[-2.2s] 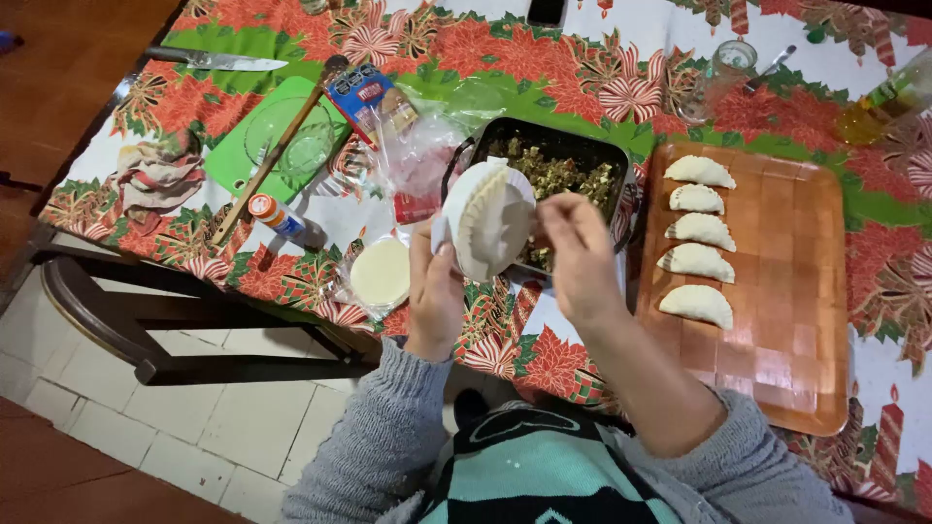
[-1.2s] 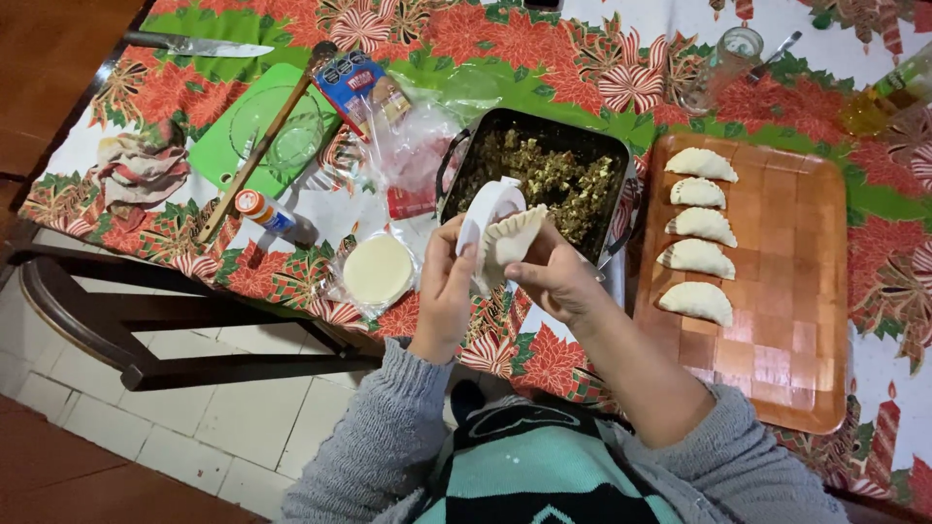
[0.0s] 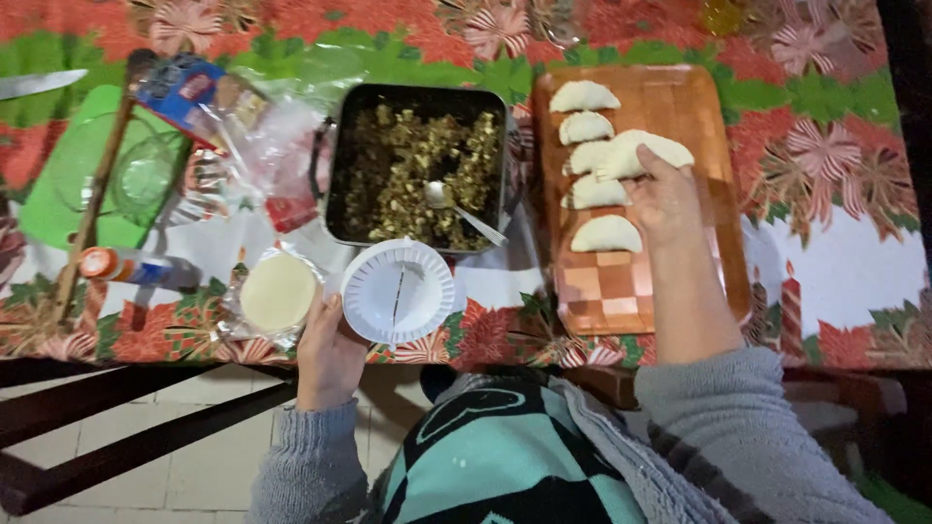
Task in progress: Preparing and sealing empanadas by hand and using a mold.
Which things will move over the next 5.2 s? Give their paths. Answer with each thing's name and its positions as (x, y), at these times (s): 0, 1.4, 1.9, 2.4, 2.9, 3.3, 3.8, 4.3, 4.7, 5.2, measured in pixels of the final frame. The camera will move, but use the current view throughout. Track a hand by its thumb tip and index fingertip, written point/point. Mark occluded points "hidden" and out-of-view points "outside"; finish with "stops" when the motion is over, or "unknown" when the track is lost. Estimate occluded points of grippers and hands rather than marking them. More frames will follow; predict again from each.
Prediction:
white plastic empanada mold: (398, 291) (456, 304) (439, 302) (404, 296) (394, 300) stops
crimped raw empanada: (641, 153) (608, 269) (627, 265) stops
round dough disc: (278, 291) (278, 291) (278, 291) (278, 291) (278, 291) (278, 291) (278, 291) (278, 291) (287, 294) (300, 291)
left hand: (334, 295)/(352, 274) (408, 289)/(419, 277) (393, 291)/(411, 281) (362, 303)/(380, 286) (300, 298)/(293, 301) (311, 315)/(304, 334) (310, 327)/(313, 336) (307, 327)/(316, 336) (355, 307)/(371, 315) (355, 308)/(356, 313)
right hand: (641, 149)/(653, 131) (615, 266)/(620, 260) (565, 285)/(569, 283) (456, 289)/(450, 285) (455, 274)/(455, 272) (424, 282)/(431, 286) (352, 274)/(346, 269) (359, 276)/(349, 271) (342, 281)/(344, 277) (334, 268)/(337, 266)

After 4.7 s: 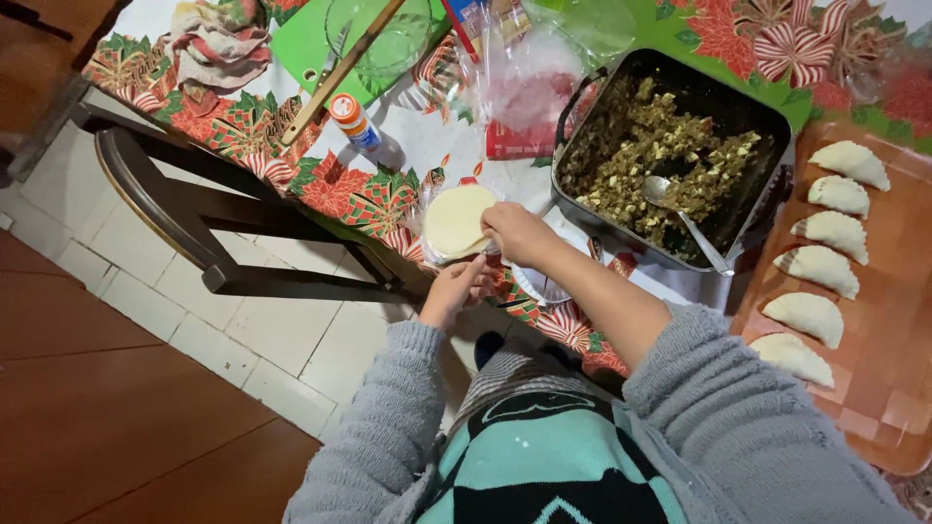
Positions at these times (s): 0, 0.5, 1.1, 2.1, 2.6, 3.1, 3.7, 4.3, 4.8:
round dough disc: (459, 220) (467, 223) (473, 158) (579, 236) (588, 276) (564, 243) (549, 200) (544, 200) (527, 207)
left hand: (480, 259)/(489, 273) (478, 260)/(475, 264) (432, 213)/(453, 216) (493, 195)/(523, 174) (555, 233)/(557, 220) (517, 186)/(521, 188) (537, 195)/(549, 183) (528, 195)/(536, 185) (518, 193)/(511, 207)
right hand: (488, 231)/(491, 229) (486, 216)/(487, 215) (496, 143)/(496, 137) (609, 138)/(604, 145) (554, 220)/(555, 213) (557, 182)/(571, 173) (556, 178)/(547, 170) (556, 184)/(542, 166) (538, 212)/(533, 194)

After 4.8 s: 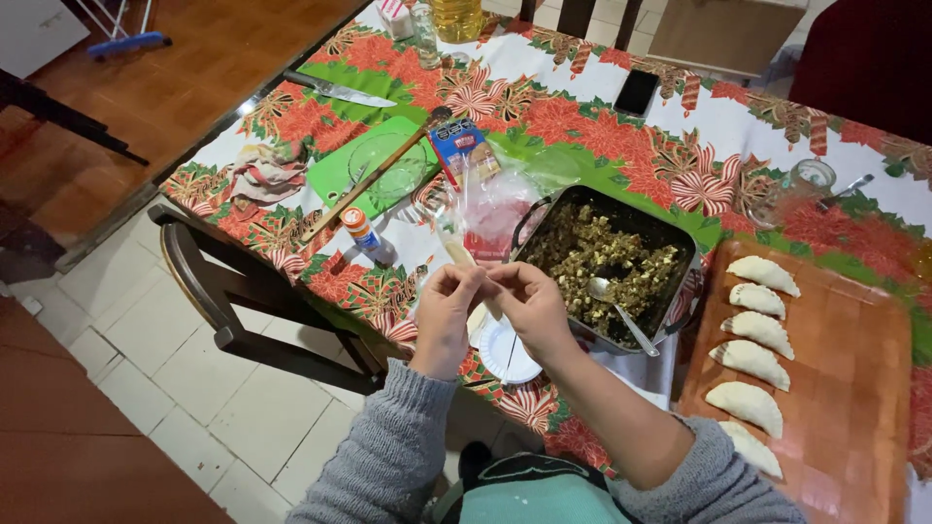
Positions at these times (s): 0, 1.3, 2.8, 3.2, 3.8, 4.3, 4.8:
round dough disc: (470, 269) (470, 268) (467, 267) (469, 266) (468, 273) (471, 282) (492, 273)
left hand: (475, 273)/(471, 284) (492, 285)/(475, 276) (496, 290)/(478, 280) (493, 289)/(477, 278) (475, 279)/(463, 269) (473, 270)/(468, 276) (435, 269)/(445, 262)
right hand: (491, 289)/(488, 276) (501, 274)/(494, 276) (501, 268)/(496, 271) (508, 263)/(501, 267) (493, 280)/(489, 269) (490, 284)/(483, 279) (521, 260)/(518, 260)

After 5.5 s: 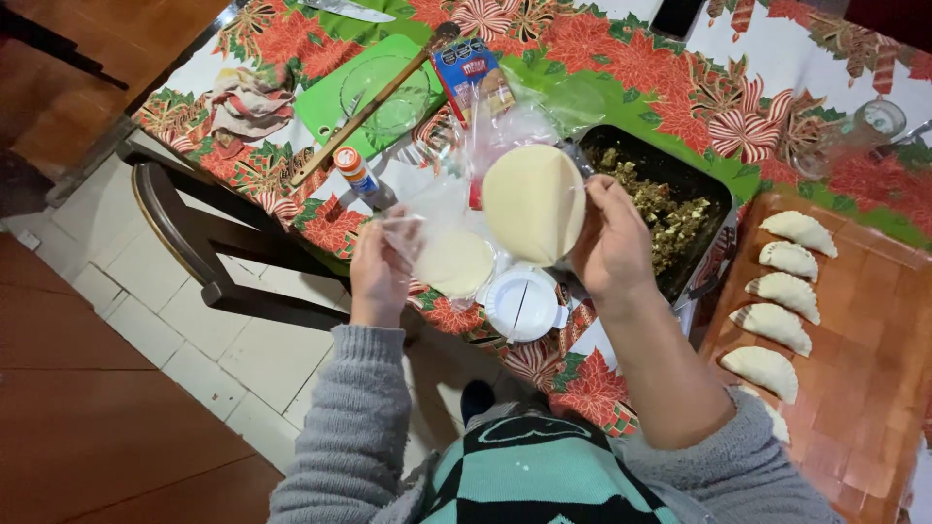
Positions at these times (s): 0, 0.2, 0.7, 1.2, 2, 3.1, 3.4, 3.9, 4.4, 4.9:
round dough disc: (542, 204) (576, 200) (588, 213) (565, 238) (558, 203) (549, 225) (539, 225) (589, 217) (564, 228) (520, 245)
round dough disc: (520, 204) (557, 197) (568, 210) (551, 236) (543, 202) (505, 223) (480, 224) (398, 226) (442, 257) (438, 239)
clear plastic separator film: (434, 230) (419, 233) (472, 155) hidden hidden hidden hidden hidden hidden hidden
left hand: (374, 221)/(397, 219) (371, 233)/(387, 233) (420, 145)/(442, 141) (550, 208)/(558, 176) (529, 206)/(546, 196) (477, 209)/(505, 197) (446, 209)/(475, 201) (358, 215)/(386, 200) (416, 242)/(413, 240) (448, 241)/(480, 236)
right hand: (599, 183)/(590, 184) (622, 180)/(614, 180) (637, 197)/(629, 197) (575, 208)/(570, 207) (571, 204)/(568, 195) (560, 213)/(570, 207) (557, 217)/(552, 205) (606, 203)/(602, 194) (591, 207)/(584, 201) (546, 223)/(533, 216)

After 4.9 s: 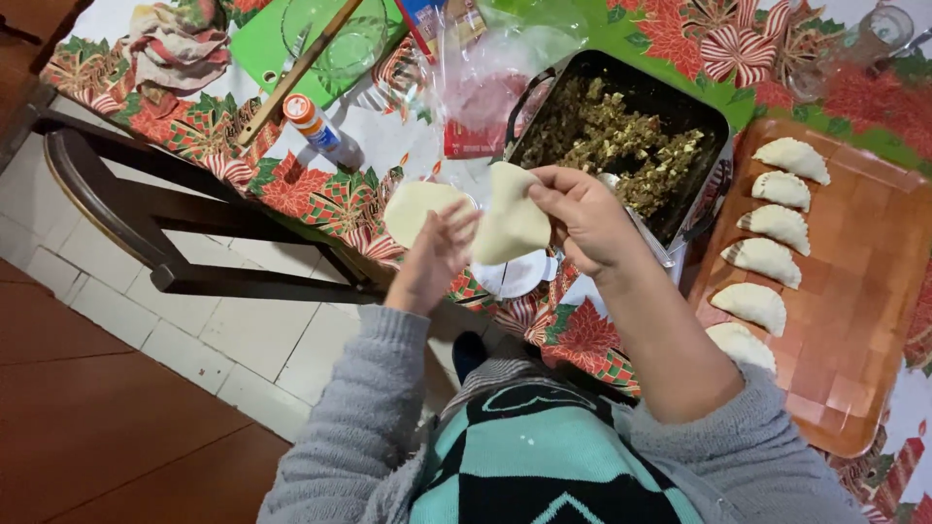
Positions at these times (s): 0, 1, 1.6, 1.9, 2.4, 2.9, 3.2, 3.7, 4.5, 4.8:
white plastic empanada mold: (511, 269) (511, 269) (511, 269) (511, 269) (511, 269) (511, 269) (511, 269) (503, 252) (509, 265) (503, 266)
round dough disc: (511, 215) (506, 250) (510, 253) (509, 252) (509, 253) (505, 249) (508, 248) (507, 248) (513, 261) (507, 262)
metal spoon: hidden (631, 207) (631, 207) (631, 207) (631, 207) (631, 207) (631, 207) (619, 195) (591, 204) (584, 196)
left hand: (430, 210)/(465, 201) (476, 239)/(469, 238) (482, 241)/(470, 243) (483, 242)/(470, 246) (477, 239)/(468, 243) (476, 243)/(470, 246) (472, 241)/(468, 239) (457, 249)/(452, 240) (477, 244)/(470, 247) (474, 251)/(472, 259)
right hand: (539, 187)/(524, 178) (531, 244)/(536, 232) (538, 249)/(544, 238) (541, 248)/(550, 240) (544, 258)/(551, 255) (513, 289)/(534, 235) (521, 279)/(529, 233) (645, 222)/(639, 217) (595, 209)/(602, 207) (588, 204)/(597, 201)

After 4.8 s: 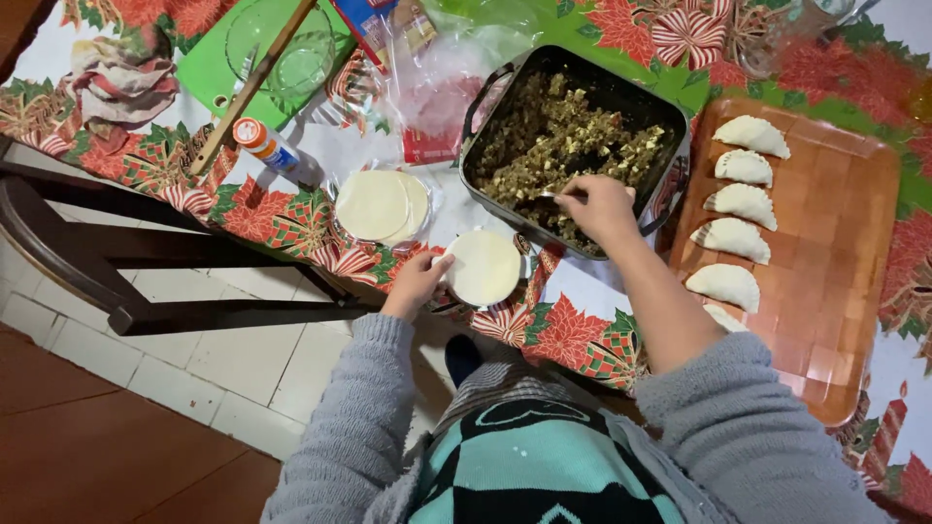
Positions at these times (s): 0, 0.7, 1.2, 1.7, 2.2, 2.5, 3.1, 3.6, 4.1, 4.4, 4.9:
white plastic empanada mold: (482, 269) (452, 252) stops
round dough disc: (482, 266) (451, 248) stops
metal spoon: (552, 194) (545, 193) (494, 251) (483, 256) (479, 219) (574, 161) (553, 193) (570, 192) (568, 199) (573, 189) (508, 255)
left hand: (450, 258)/(449, 266) (417, 255)/(427, 265) (421, 255)/(426, 266) (421, 255)/(427, 264) (424, 254)/(428, 264) (429, 255)/(432, 267) (418, 247)/(432, 264) stops
right hand: (556, 201)/(565, 198) (548, 196)/(552, 190) (512, 263)/(508, 251) (509, 277)/(500, 264) (503, 253)/(499, 248) (595, 166)/(601, 165) (563, 195)/(572, 193) (581, 196)/(595, 193) (581, 204)/(596, 206) (587, 195)/(597, 198) (528, 264)/(533, 255)

